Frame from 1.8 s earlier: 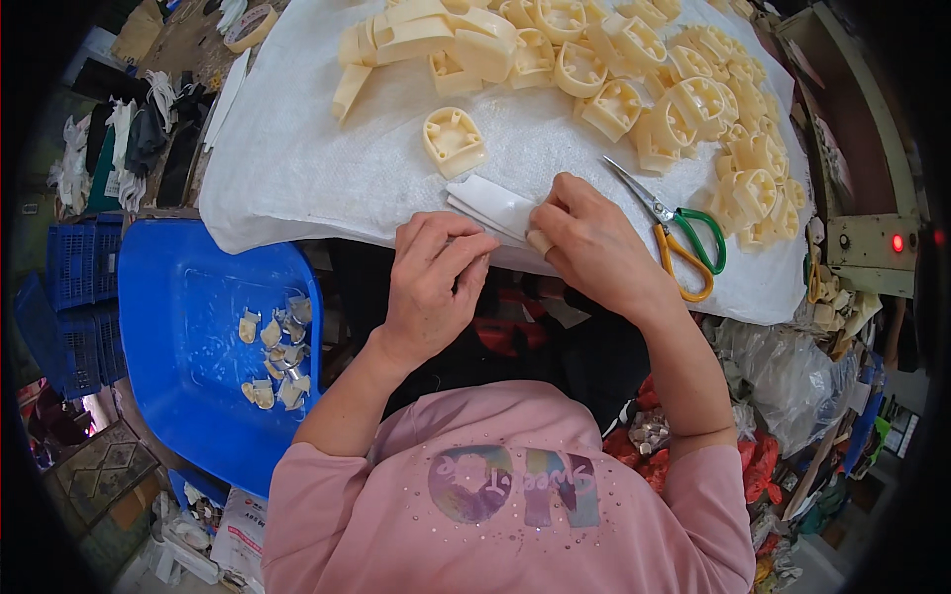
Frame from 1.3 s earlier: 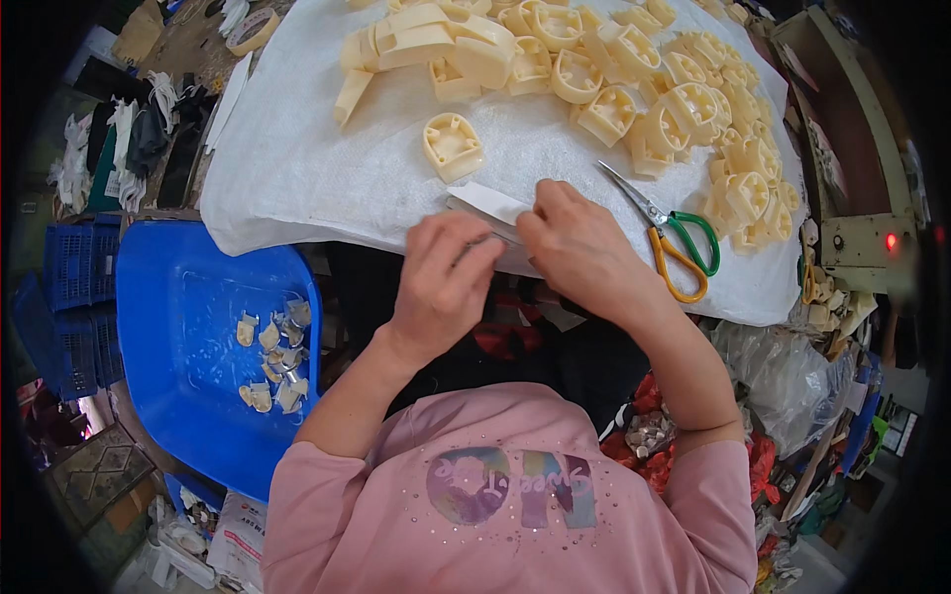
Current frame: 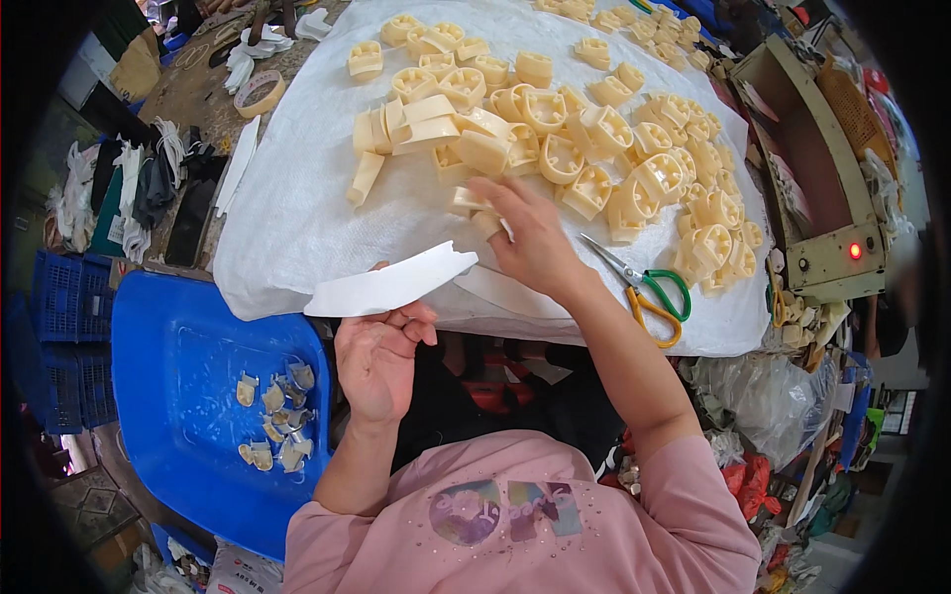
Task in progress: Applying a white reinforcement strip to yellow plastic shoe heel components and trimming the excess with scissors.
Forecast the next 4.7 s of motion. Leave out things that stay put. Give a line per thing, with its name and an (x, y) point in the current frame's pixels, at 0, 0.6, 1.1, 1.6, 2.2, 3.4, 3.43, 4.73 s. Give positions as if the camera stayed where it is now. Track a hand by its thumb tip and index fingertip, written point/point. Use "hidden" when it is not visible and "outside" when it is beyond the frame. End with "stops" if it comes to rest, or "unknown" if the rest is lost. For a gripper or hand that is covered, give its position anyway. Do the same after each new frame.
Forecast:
white strip with silver backing: (392, 287) (444, 302) (516, 331) (510, 334) (516, 334) (542, 361) (542, 360) (532, 355)
yellow plastic shoe heel: (474, 199) (600, 273) (585, 364) (572, 356) (556, 345) (562, 366) (562, 365) (554, 374)
left hand: (362, 306)/(388, 264) (414, 303)/(446, 271) (520, 333)/(558, 304) (515, 338)/(548, 309) (506, 341)/(514, 319) (541, 360)/(567, 366) (544, 360)/(568, 367) (530, 362)/(528, 356)
right hand: (501, 233)/(471, 191) (594, 296)/(623, 240) (579, 357)/(599, 355) (563, 360)/(584, 342) (567, 371)/(562, 352) (569, 388)/(563, 371) (570, 389)/(563, 372) (561, 391)/(556, 364)

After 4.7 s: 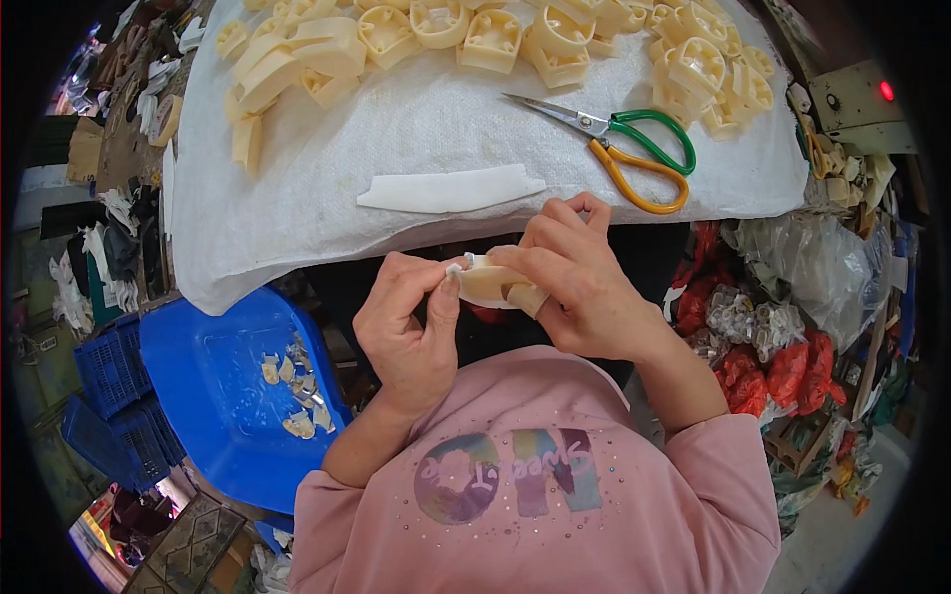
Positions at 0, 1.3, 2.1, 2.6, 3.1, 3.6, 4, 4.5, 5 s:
white strip with silver backing: (464, 263) (486, 278) (514, 234) (527, 256) (509, 250) (529, 260) (523, 255) (529, 249) (531, 253)
yellow plastic shoe heel: (487, 282) (508, 297) (481, 268) (508, 292) (516, 277) (523, 292) (519, 282) (526, 271) (529, 281)
left hand: (455, 274)/(458, 266) (499, 282)/(481, 279) (486, 293)/(467, 286) (495, 317)/(492, 321) (507, 310)/(506, 318) (517, 305)/(498, 310) (518, 306)/(506, 310) (518, 292)/(493, 282) (517, 282)/(498, 276)
right hand: (526, 297)/(498, 266) (541, 298)/(501, 283) (531, 284)/(495, 261) (581, 246)/(549, 227) (564, 266)/(528, 254) (555, 282)/(521, 226) (526, 283)/(502, 228) (540, 271)/(533, 245) (548, 259)/(544, 249)

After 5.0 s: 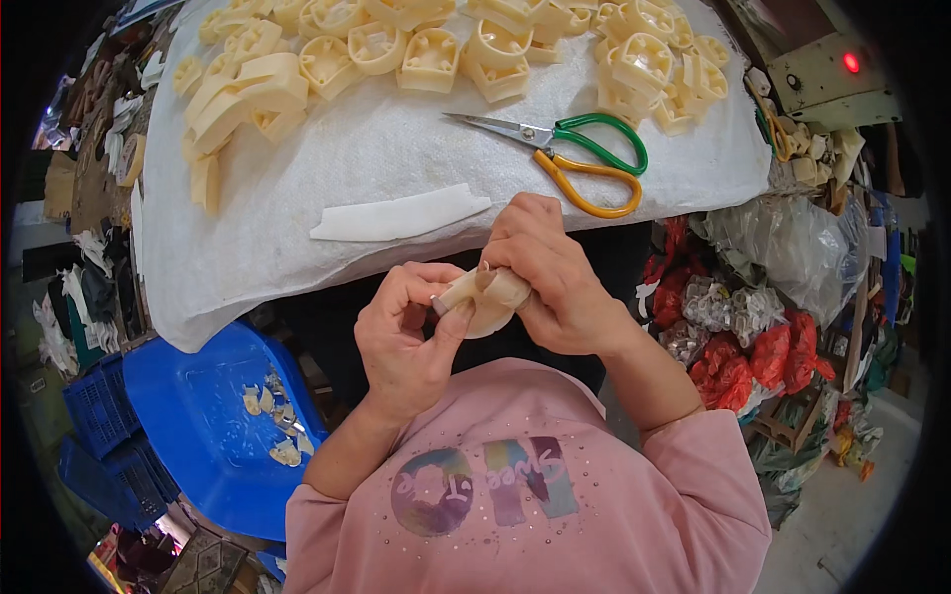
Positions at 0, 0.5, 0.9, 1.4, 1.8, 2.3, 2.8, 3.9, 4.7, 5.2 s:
white strip with silver backing: (478, 273) (495, 286) (470, 248) (447, 252) (450, 272) (455, 280) (439, 264) (429, 291) (418, 244) (469, 255)
yellow plastic shoe heel: (478, 301) (471, 290) (474, 287) (451, 293) (448, 311) (465, 316) (451, 302) (465, 304) (440, 288) (463, 275)
left hand: (466, 304)/(448, 299) (460, 289)/(445, 284) (480, 328)/(472, 326) (440, 289)/(457, 219) (407, 273)/(449, 226) (382, 275)/(436, 210) (422, 266)/(416, 221) (468, 335)/(431, 238) (332, 268)/(419, 205) (497, 315)/(437, 224)
right hand: (496, 277)/(489, 268) (541, 227)/(522, 202) (502, 324)/(467, 216) (470, 326)/(469, 227) (468, 340)/(465, 234) (456, 253)/(429, 271) (463, 291)/(433, 243) (470, 259)/(446, 259) (514, 230)/(455, 215) (468, 290)/(461, 245)

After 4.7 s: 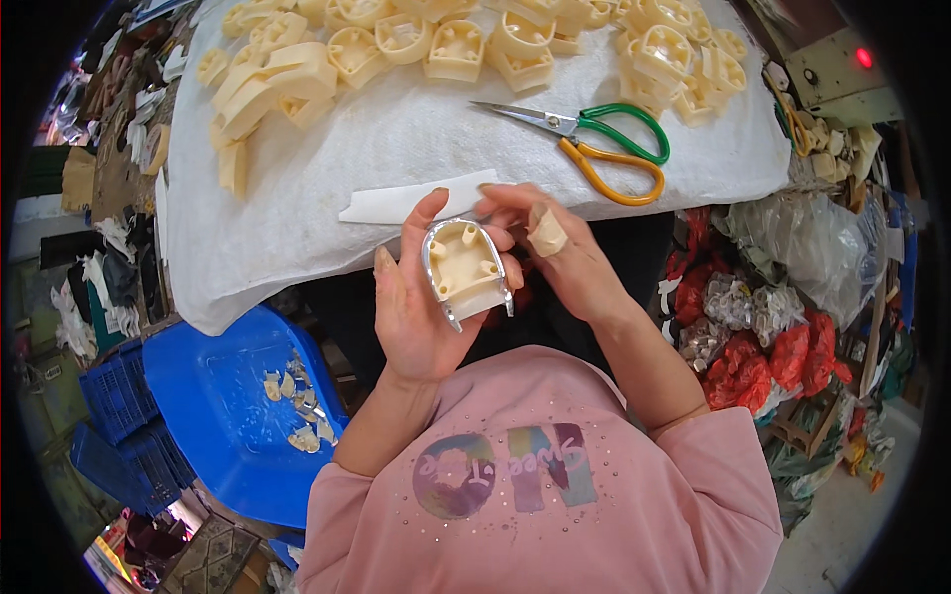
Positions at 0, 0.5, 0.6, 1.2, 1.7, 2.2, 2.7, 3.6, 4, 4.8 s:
white strip with silver backing: (444, 226) (494, 237) (490, 232) (487, 230) (504, 206) (492, 204) (422, 206) (375, 243) (399, 255) (408, 257)
yellow plastic shoe heel: (465, 269) (489, 256) (469, 259) (487, 267) (482, 247) (475, 245) (446, 217) (422, 243) (442, 256) (451, 257)
scissors with green and yellow handles: (565, 128) (565, 128) (565, 128) (565, 128) (565, 128) (565, 128) (565, 128) (624, 243) (562, 319) (561, 321)
left hand: (360, 248)/(446, 188) (521, 296)/(463, 208) (511, 290)/(466, 211) (504, 283)/(478, 223) (496, 263)/(478, 215) (497, 257)/(475, 217) (409, 254)/(454, 193) (439, 291)/(400, 187) (473, 292)/(427, 216) (478, 291)/(426, 215)
right hand: (538, 212)/(481, 199) (493, 270)/(487, 227) (507, 249)/(493, 223) (509, 233)/(495, 233) (517, 220)/(485, 213) (496, 242)/(484, 193) (547, 225)/(539, 172) (602, 287)/(611, 209) (565, 373)/(538, 323) (561, 374)/(535, 323)

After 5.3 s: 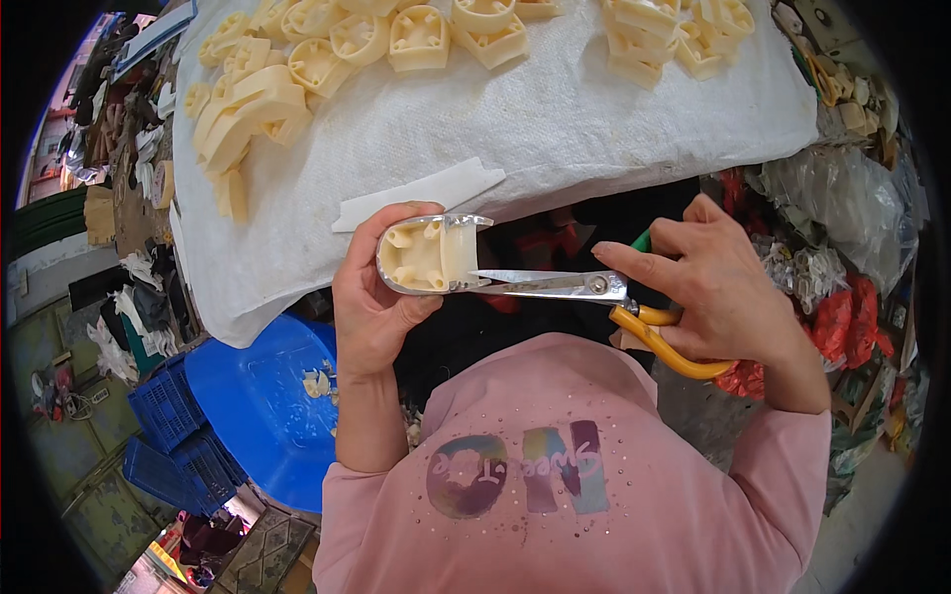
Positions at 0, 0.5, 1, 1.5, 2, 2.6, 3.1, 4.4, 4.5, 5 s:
white strip with silver backing: (379, 257) (395, 256) (394, 249) (511, 169) (514, 166) (508, 160) (504, 156) hidden hidden hidden
yellow plastic shoe heel: (426, 254) (442, 256) (441, 249) (550, 158) (546, 157) (540, 154) (536, 151) hidden hidden hidden
scissors with green and yellow handles: (609, 288) (614, 282) (615, 272) (745, 151) (705, 149) (681, 90) (701, 135) (534, 94) stops
white strip with silver backing: (421, 192) (421, 192) (421, 192) (421, 192) (421, 192) (421, 192) (421, 192) (390, 207) (393, 207) (378, 206)
left hand: (448, 304)/(411, 203) (475, 302)/(429, 209) (470, 294)/(425, 204) (529, 195)/(523, 125) (534, 192)/(538, 125) (528, 193)/(529, 125) (530, 187)/(528, 119) (314, 373)/(288, 368) (307, 366)/(281, 360) (356, 270)/(349, 257)
right hand: (630, 322)/(608, 252) (646, 311)/(622, 251) (652, 292)/(631, 238) (749, 215)/(698, 112) (672, 173)/(672, 101) (665, 116)/(671, 56) (691, 162)/(671, 96) (442, 224)/(437, 203) (439, 225)/(435, 205) (440, 210)/(432, 202)

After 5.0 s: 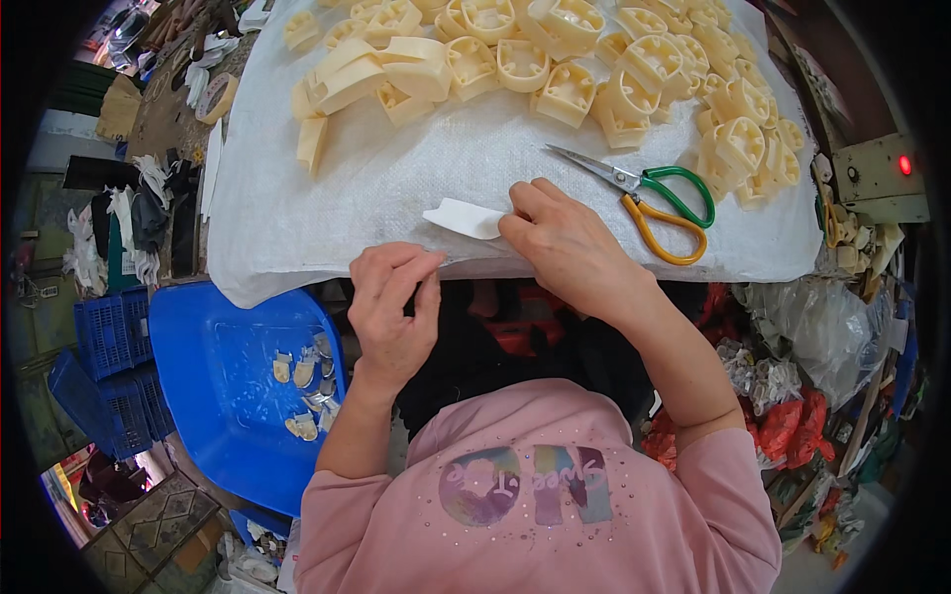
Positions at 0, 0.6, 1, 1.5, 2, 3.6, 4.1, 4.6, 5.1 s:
white strip with silver backing: (475, 221) (615, 146) (486, 220) (383, 225) (379, 231) (376, 166) (433, 220) (474, 267) (477, 274)
yellow plastic shoe heel: hidden hidden hidden hidden hidden (603, 112) (621, 206) (563, 304) (564, 296)
left hand: (428, 273)/(435, 259) (517, 272)/(523, 251) (519, 259)/(515, 215) (365, 216)/(418, 191) (377, 222)/(430, 198) (361, 170)/(403, 133) (385, 217)/(449, 189) (471, 264)/(539, 225) (485, 275)/(542, 232)
right hand: (527, 247)/(521, 237) (641, 178)/(635, 160) (546, 246)/(551, 230) (460, 63)/(432, 5) (519, 142)/(472, 121) (640, 117)/(627, 77) (621, 245)/(642, 166) (577, 291)/(589, 288) (578, 291)/(584, 282)

